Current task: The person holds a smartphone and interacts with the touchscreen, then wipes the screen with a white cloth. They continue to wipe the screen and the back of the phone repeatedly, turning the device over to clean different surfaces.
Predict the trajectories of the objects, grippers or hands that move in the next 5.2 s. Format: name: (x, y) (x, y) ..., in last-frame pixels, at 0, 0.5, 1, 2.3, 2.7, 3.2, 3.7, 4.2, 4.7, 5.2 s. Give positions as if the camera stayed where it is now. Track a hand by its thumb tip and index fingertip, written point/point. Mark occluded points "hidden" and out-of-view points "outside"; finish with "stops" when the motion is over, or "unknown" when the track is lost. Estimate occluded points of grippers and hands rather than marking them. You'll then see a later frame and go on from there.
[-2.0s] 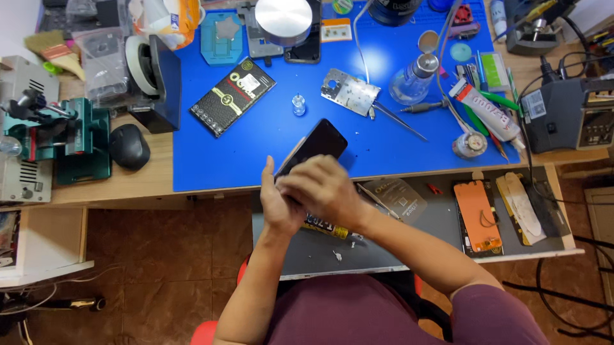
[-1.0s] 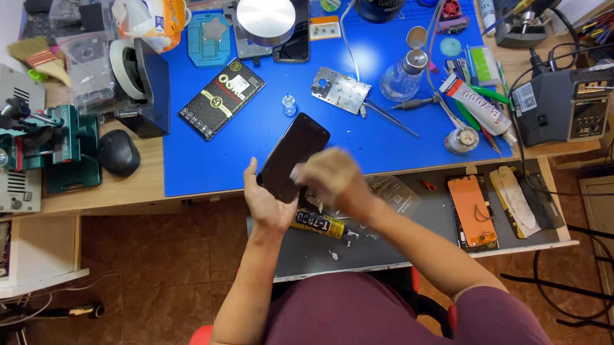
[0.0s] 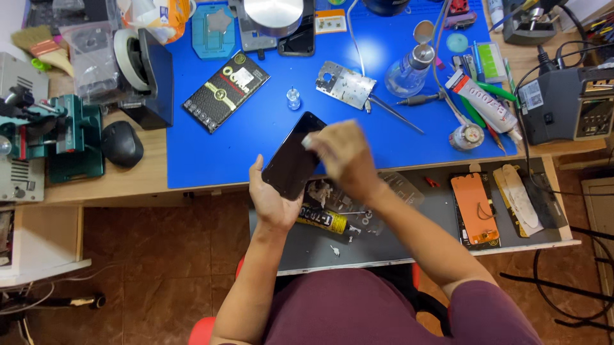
black smartphone: (296, 155) (295, 149) (306, 149) (306, 145) (305, 152) (308, 176) (315, 168) (313, 173) (308, 175) (306, 145)
small white cloth: (310, 141) (284, 193) hidden (282, 177) (286, 164) (369, 118) stops
left hand: (260, 161)/(291, 150) (260, 162)/(295, 153) (255, 147)/(301, 146) (262, 161)/(297, 149) (265, 160)/(301, 154) (288, 161)/(318, 154) (288, 171)/(304, 161) (289, 174)/(308, 162) (245, 152)/(299, 151) (242, 143)/(245, 139)
right hand: (311, 147)/(311, 146) (284, 196)/(282, 193) (273, 188)/(268, 185) (281, 181)/(278, 176) (287, 170)/(285, 168) (298, 147)/(307, 84) (317, 112)/(337, 48) (302, 127)/(309, 68) (338, 146)/(316, 151) (355, 140)/(334, 141)

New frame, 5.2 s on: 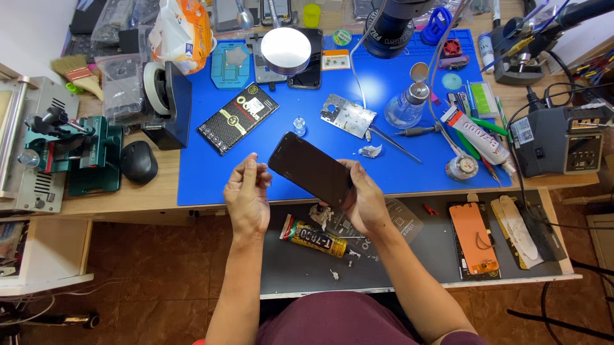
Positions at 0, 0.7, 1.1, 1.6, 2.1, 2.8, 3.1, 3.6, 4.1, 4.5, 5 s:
black smartphone: (312, 170) (285, 171) (299, 174) (297, 170) (290, 164) (290, 165) (291, 166) (298, 161) (309, 155) (307, 154) (304, 153)
left hand: (253, 166)/(256, 162) (260, 162)/(301, 152) (278, 163)/(312, 155) (273, 158)/(312, 152) (267, 155)/(303, 144) (268, 157)/(301, 145) (268, 158)/(301, 146) (276, 153)/(310, 142) (287, 144)/(321, 135) (285, 144)/(319, 136) (281, 144)/(316, 134)
right hand: (358, 167)/(338, 167) (348, 176)/(342, 178) (365, 157)/(368, 151) (367, 154)/(373, 140) (366, 156)/(373, 139) (364, 158)/(373, 139) (365, 158)/(374, 140) (363, 169)/(360, 155) (354, 145)/(359, 117) (350, 160)/(350, 134) (315, 202)/(307, 189)

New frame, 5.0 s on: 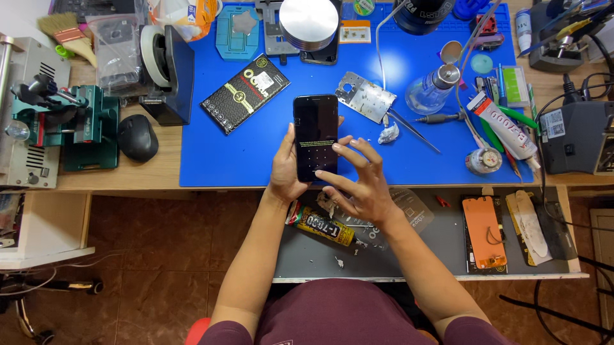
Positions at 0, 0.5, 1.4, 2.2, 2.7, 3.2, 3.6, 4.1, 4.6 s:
black smartphone: (316, 138) (316, 140) (316, 141) (306, 142) (304, 144) (305, 144) (308, 145) (313, 145) (317, 147)
left hand: (292, 127)/(330, 118) (292, 129)/(327, 118) (292, 130)/(326, 119) (279, 131)/(319, 118) (279, 133)/(316, 118) (280, 135)/(317, 120) (281, 131)/(324, 124) (282, 126)/(328, 123) (275, 128)/(329, 124)
right hand: (326, 192)/(317, 177) (366, 155)/(355, 140) (362, 156)/(355, 138) (359, 157)/(355, 137) (359, 156)/(355, 137) (357, 157)/(355, 136) (359, 155)/(358, 135) (409, 129)/(403, 148) (381, 143)/(398, 140)

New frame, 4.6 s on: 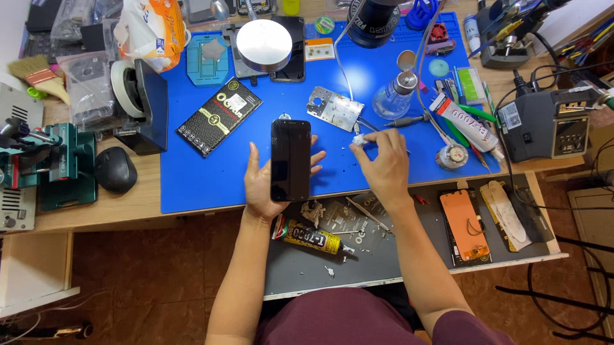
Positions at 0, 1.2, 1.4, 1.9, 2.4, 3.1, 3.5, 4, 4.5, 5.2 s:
black smartphone: (291, 160) (294, 164) (295, 167) (296, 165) (293, 175) (297, 172) (298, 170) (295, 166) (298, 168) (294, 174)
small white cloth: (360, 141) (321, 142) (298, 143) (274, 183) (277, 157) (312, 112) (309, 128) (327, 140) (308, 137) (289, 139)
left hand: (248, 146)/(300, 137) (252, 147)/(298, 133) (255, 149)/(300, 134) (251, 151)/(300, 141) (257, 153)/(304, 146) (252, 150)/(302, 139) (256, 149)/(303, 137) (278, 151)/(296, 134) (285, 152)/(302, 136) (256, 150)/(306, 142)
right hand: (353, 150)/(368, 146) (331, 149)/(329, 142) (307, 148)/(307, 141) (282, 184)/(284, 183) (287, 161)/(287, 158) (320, 113)/(316, 108) (315, 134)/(315, 126) (330, 144)/(333, 140) (316, 141)/(318, 139) (288, 154)/(289, 155)

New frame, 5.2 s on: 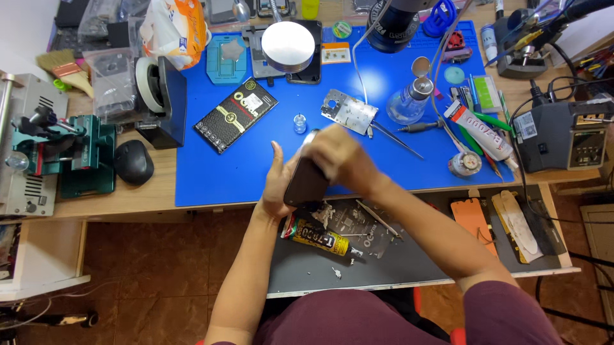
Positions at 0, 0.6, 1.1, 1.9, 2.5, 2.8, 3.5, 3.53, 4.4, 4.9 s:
small white cloth: (309, 139) (301, 150) (329, 119) (301, 142) (306, 133) (300, 145) (303, 144) (308, 130) (313, 134) (348, 105)
left hand: (273, 149)/(322, 144) (268, 147)/(319, 143) (264, 146)/(322, 139) (266, 149)/(315, 144) (259, 148)/(315, 138) (258, 149)/(315, 143) (263, 148)/(317, 143) stops
right hand: (305, 154)/(306, 155) (299, 168)/(299, 167) (333, 127)/(332, 123) (305, 146)/(304, 141) (302, 150)/(301, 146) (299, 161)/(297, 158) (299, 159)/(302, 159) (303, 152)/(306, 152) (308, 153)/(310, 152) (353, 106)/(352, 103)

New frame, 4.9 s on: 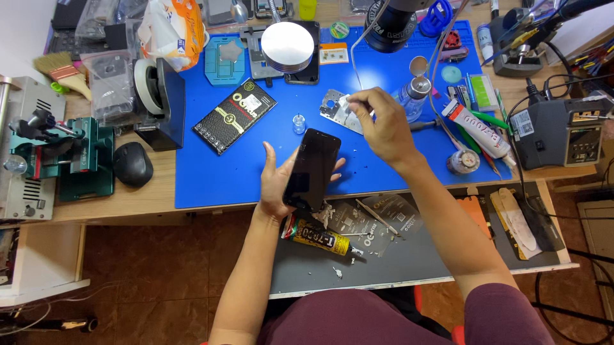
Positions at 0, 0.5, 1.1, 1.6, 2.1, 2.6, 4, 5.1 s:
small white cloth: (345, 104) (320, 134) (324, 137) (326, 133) (351, 132) (296, 177) (330, 132) (319, 162)
left hand: (263, 146)/(320, 138) (298, 154)/(314, 140) (297, 156)/(314, 146) (299, 154)/(318, 146) (294, 155)/(313, 148) (294, 157)/(312, 152) (281, 149)/(317, 142) (294, 151)/(312, 144)
right hand: (350, 106)/(349, 103) (321, 141)/(324, 139) (328, 143)/(327, 142) (329, 138)/(329, 137) (355, 136)/(355, 136) (301, 187)/(300, 189) (332, 139)/(334, 137) (319, 178)/(320, 177)

